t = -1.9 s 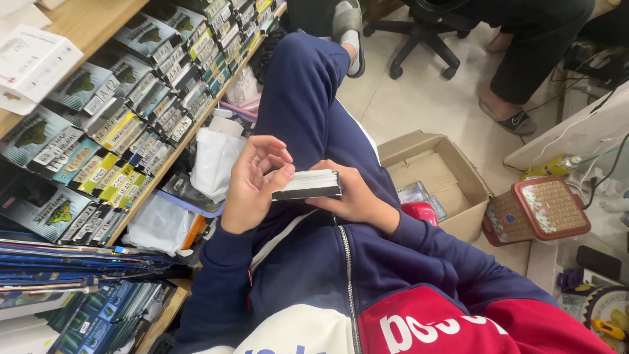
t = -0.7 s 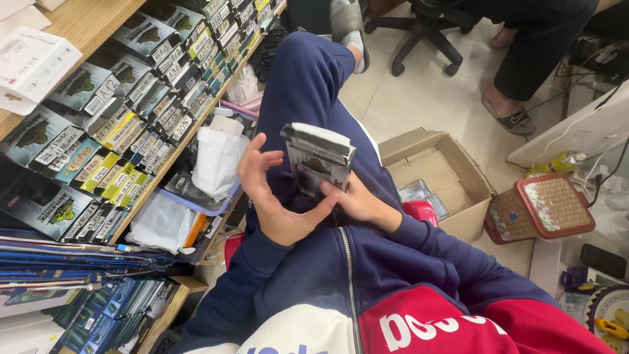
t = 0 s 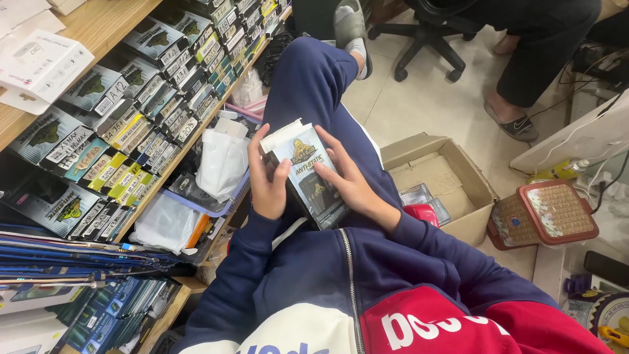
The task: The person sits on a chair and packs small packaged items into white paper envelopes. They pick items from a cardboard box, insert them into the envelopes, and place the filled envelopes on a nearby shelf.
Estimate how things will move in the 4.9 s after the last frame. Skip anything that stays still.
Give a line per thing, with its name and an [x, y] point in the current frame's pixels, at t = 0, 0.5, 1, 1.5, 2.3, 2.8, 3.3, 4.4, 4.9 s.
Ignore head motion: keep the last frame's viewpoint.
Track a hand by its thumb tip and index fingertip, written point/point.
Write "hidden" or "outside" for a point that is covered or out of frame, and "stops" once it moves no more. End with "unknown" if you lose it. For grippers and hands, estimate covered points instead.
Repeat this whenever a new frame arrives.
silver and black anti-static screen protector box: [308, 177] [294, 163] [296, 168] [302, 177] [304, 177] [304, 177] [303, 177] [305, 177] [307, 181]
left hand: [286, 158]/[264, 121] [256, 124]/[272, 118] [264, 136]/[267, 124] [283, 144]/[285, 132] [282, 142]/[289, 135] [278, 150]/[284, 136] [274, 147]/[281, 139] [278, 144]/[289, 141] [282, 148]/[294, 143]
right hand: [313, 167]/[313, 125] [298, 155]/[301, 116] [301, 161]/[307, 115] [297, 153]/[291, 142] [300, 149]/[295, 146] [298, 150]/[298, 141] [297, 150]/[299, 141] [304, 147]/[301, 145] [311, 142]/[309, 135]

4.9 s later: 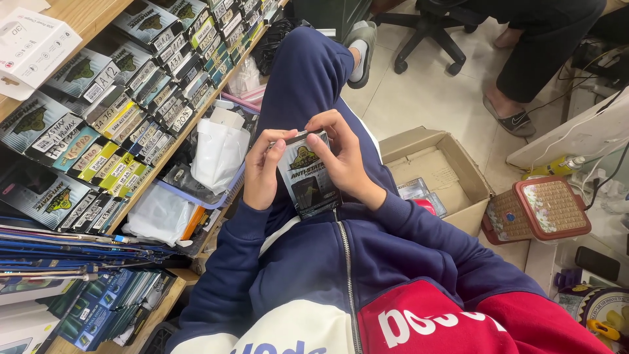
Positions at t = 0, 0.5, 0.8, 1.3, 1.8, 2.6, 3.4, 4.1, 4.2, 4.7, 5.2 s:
silver and black anti-static screen protector box: [308, 175] [310, 174] [310, 176] [311, 178] [300, 175] [102, 221] [40, 242] [27, 239] [32, 236] [62, 223] [86, 209]
left hand: [282, 140]/[295, 136] [286, 138]/[298, 131] [289, 141]/[297, 140] [295, 139]/[300, 146] [292, 149]/[279, 145] [172, 201]/[141, 192] [71, 245]/[42, 260] [66, 262]/[51, 270] [74, 257]/[55, 272] [81, 246]/[60, 276] [84, 232]/[71, 240]
right hand: [312, 135]/[310, 128] [315, 130]/[311, 126] [317, 129]/[311, 131] [315, 130]/[317, 140] [301, 148]/[299, 122] [307, 148]/[293, 157] [302, 150]/[293, 158] [302, 152]/[294, 158] [302, 151]/[294, 157] [282, 200]/[278, 195] [285, 223]/[277, 221]

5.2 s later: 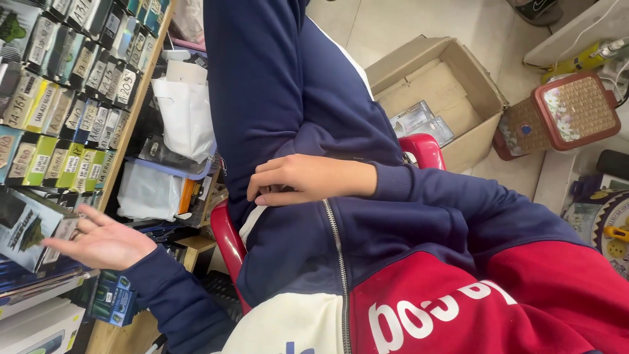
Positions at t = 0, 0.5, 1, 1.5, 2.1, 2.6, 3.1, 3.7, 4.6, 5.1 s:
silver and black anti-static screen protector box: [30, 231] [13, 215] outside stops
glossy dark anti-static screen protector box: hidden hidden hidden hidden hidden hidden [452, 126] outside [260, 155] [253, 153]
left hand: [49, 248]/[50, 250] [23, 217]/[56, 197] [35, 219]/[71, 203] [181, 141]/[192, 120] [280, 134]/[291, 123] [277, 132]/[288, 122] [278, 134]/[290, 125] [279, 139]/[285, 121] [299, 162]/[242, 128] [305, 169]/[215, 108]
right hand: [260, 204]/[252, 201] [259, 205]/[250, 202] [293, 124]/[284, 122] [420, 115]/[435, 107] [415, 130]/[424, 113] [412, 141]/[423, 119] [423, 137]/[429, 126] outside [279, 95]/[274, 103] [281, 107]/[276, 112]

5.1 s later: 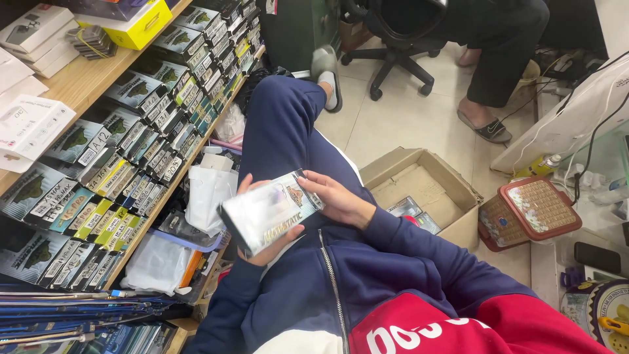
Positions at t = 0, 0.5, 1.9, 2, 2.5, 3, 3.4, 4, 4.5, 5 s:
glossy dark anti-static screen protector box: [270, 212] [272, 168] [295, 197] [295, 197] [379, 122] [425, 217] [414, 214] [400, 208] stops
stack of white paper envelopes: hidden hidden [292, 181] [283, 180] [227, 179] [249, 180] [274, 190] [277, 191] [282, 197] [283, 204]
left hand: [309, 225]/[251, 175] [308, 189]/[258, 147] [268, 197]/[267, 165] [267, 194]/[258, 164] [247, 192]/[257, 177] [256, 192]/[267, 173] [281, 196]/[285, 180] [275, 199]/[288, 185] [280, 194]/[287, 189] [278, 193]/[263, 169]
right hand: [296, 180]/[291, 183] [308, 162]/[297, 169] [322, 156]/[312, 143] [310, 173]/[303, 162] [393, 128]/[393, 124] [417, 225]/[433, 233] [418, 219]/[430, 217] [277, 181]/[275, 146] [285, 171]/[285, 155] [316, 142]/[321, 135]

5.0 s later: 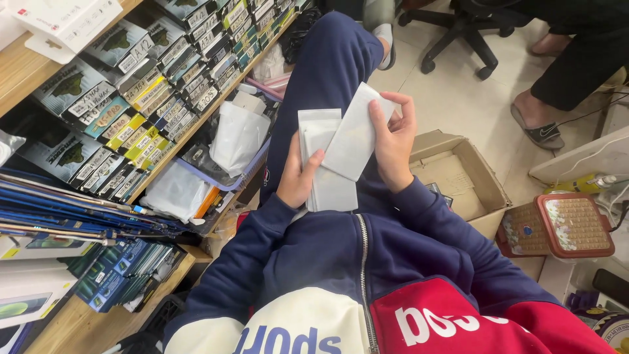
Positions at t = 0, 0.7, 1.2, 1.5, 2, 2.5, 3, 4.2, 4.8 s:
black screen protector with gold print: hidden hidden [342, 123] [352, 116] [395, 93] [353, 128] [338, 114] [348, 127] [344, 124]
left hand: [323, 150]/[310, 121] [344, 171]/[336, 152] [346, 175]/[342, 167] [341, 169]/[339, 162] [335, 163]/[336, 161] [336, 163]/[328, 178] [321, 152]/[324, 166] stops
right hand: [375, 103]/[382, 97] [368, 108]/[362, 111] [352, 115]/[352, 122] [368, 105]/[361, 116] [427, 86]/[416, 85] [377, 103]/[367, 98] [351, 135]/[326, 123] [342, 152]/[320, 142] [353, 127]/[346, 93]

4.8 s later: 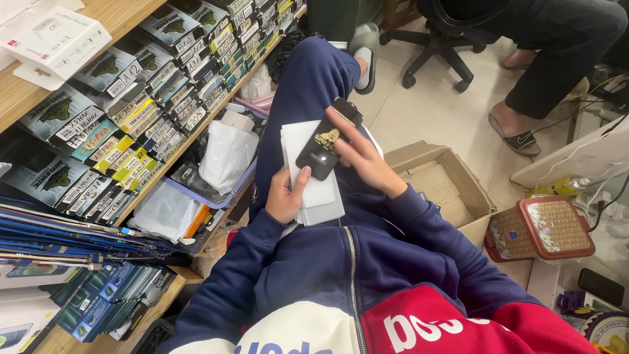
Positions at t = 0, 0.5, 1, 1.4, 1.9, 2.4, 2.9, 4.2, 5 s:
stack of white paper envelopes: [312, 176] [308, 172] [302, 168] [299, 166] [310, 172] [311, 173] [310, 173] stops
black screen protector with gold print: [329, 140] [326, 134] [316, 126] [312, 123] [328, 137] stops
left hand: [309, 167]/[309, 183] [306, 163]/[307, 180] [296, 157]/[304, 173] [293, 160]/[301, 168] [308, 164]/[309, 178] [309, 165]/[307, 181] [308, 166]/[306, 183] [303, 161]/[306, 177] [304, 161]/[306, 177]
right hand: [338, 142]/[329, 110] [337, 149]/[321, 129] [330, 151]/[311, 131] [322, 162]/[302, 156] [345, 138]/[357, 99] [325, 169]/[302, 162] [352, 131]/[352, 98] [316, 173]/[300, 156] [318, 173]/[301, 154]

